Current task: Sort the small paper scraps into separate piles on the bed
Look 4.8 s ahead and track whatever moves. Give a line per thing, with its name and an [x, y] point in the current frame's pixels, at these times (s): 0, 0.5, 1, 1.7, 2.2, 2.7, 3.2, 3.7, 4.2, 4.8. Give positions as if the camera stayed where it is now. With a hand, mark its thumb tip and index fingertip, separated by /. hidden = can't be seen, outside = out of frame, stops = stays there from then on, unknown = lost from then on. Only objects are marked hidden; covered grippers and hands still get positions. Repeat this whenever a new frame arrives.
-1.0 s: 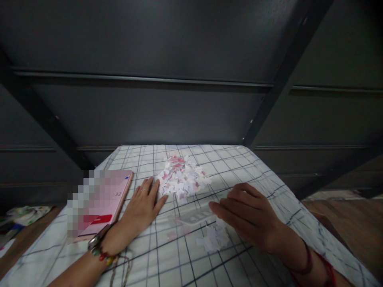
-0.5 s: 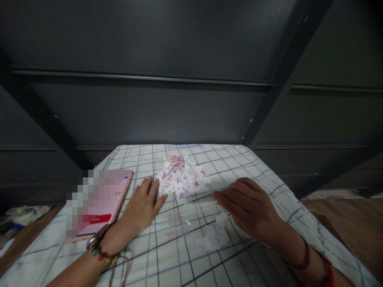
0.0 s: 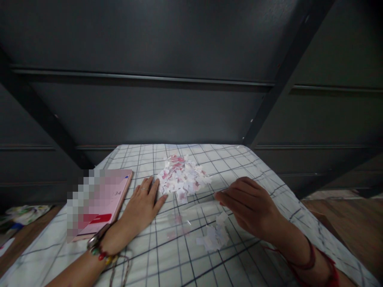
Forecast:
clear plastic set square ruler: [201, 203] [201, 211] [196, 207] [213, 191] [210, 190] [203, 193] [202, 196] [201, 195] [203, 194] [198, 202]
right hand: [223, 201]/[215, 201] [225, 201]/[218, 203] [217, 204]/[210, 203] [236, 189]/[223, 187] [233, 187]/[221, 185] [226, 192]/[215, 191] [226, 193]/[214, 191] [226, 193]/[214, 191] [226, 192]/[216, 190] [220, 200]/[212, 198]

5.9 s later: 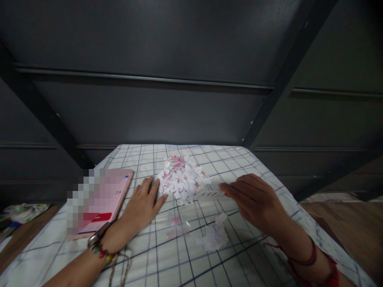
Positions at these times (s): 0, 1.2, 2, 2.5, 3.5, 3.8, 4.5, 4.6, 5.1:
clear plastic set square ruler: [206, 195] [210, 194] [203, 196] [208, 191] [204, 190] [208, 189] [217, 193] [212, 192] [215, 200]
right hand: [228, 192]/[217, 191] [233, 191]/[221, 190] [225, 196]/[216, 194] [231, 189]/[221, 187] [229, 187]/[220, 186] [232, 187]/[220, 186] [234, 188]/[224, 188] [234, 187]/[224, 188] [237, 187]/[228, 190]

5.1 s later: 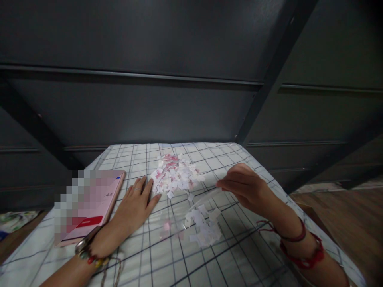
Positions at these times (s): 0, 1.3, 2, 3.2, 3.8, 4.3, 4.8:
clear plastic set square ruler: [205, 198] [213, 190] [205, 184] [214, 197] [195, 192] [194, 195] [194, 195]
right hand: [227, 183]/[218, 187] [229, 178]/[220, 180] [228, 177]/[218, 180] [234, 181]/[226, 188] [211, 186]/[204, 187] [209, 190]/[201, 192] [208, 192]/[202, 195]

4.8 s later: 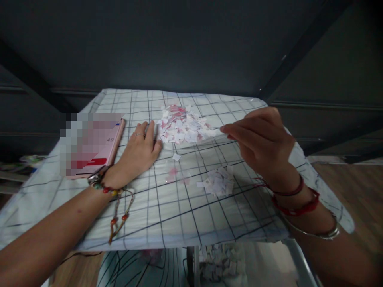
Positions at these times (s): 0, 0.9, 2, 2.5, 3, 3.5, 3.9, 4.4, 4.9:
clear plastic set square ruler: [206, 137] [225, 146] [232, 126] [217, 133] [229, 122] [236, 123] [235, 125] [248, 127] [243, 128]
left hand: [161, 141]/[153, 122] [161, 141]/[154, 122] [165, 139]/[157, 117] [169, 142]/[158, 118] stops
right hand: [228, 133]/[219, 136] [254, 130]/[243, 138] [256, 119]/[247, 121] [240, 132]/[232, 128] [254, 117]/[243, 112] [260, 115]/[251, 115] [259, 117]/[249, 117] [271, 118]/[261, 118] [267, 121]/[258, 123]

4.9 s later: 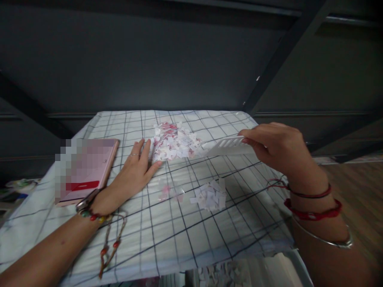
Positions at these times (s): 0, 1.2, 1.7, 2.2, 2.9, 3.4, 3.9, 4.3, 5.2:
clear plastic set square ruler: [226, 145] [210, 157] [204, 162] [203, 156] [218, 149] [227, 142] [224, 143] [223, 142] [222, 140]
right hand: [245, 139]/[238, 141] [231, 149]/[222, 149] [224, 155]/[214, 157] [220, 154]/[211, 155] [236, 145]/[231, 143] [245, 137]/[238, 136] [241, 138]/[235, 137] stops

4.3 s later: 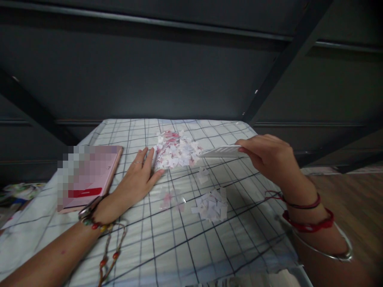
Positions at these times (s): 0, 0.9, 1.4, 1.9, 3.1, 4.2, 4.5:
clear plastic set square ruler: [224, 152] [223, 151] [219, 151] [221, 154] [217, 164] [214, 163] [217, 159]
right hand: [240, 149]/[234, 149] [242, 148]/[234, 148] [238, 148]/[230, 147] [239, 150]/[233, 149] [238, 158]/[233, 158] [233, 160]/[226, 156] [235, 155]/[229, 151]

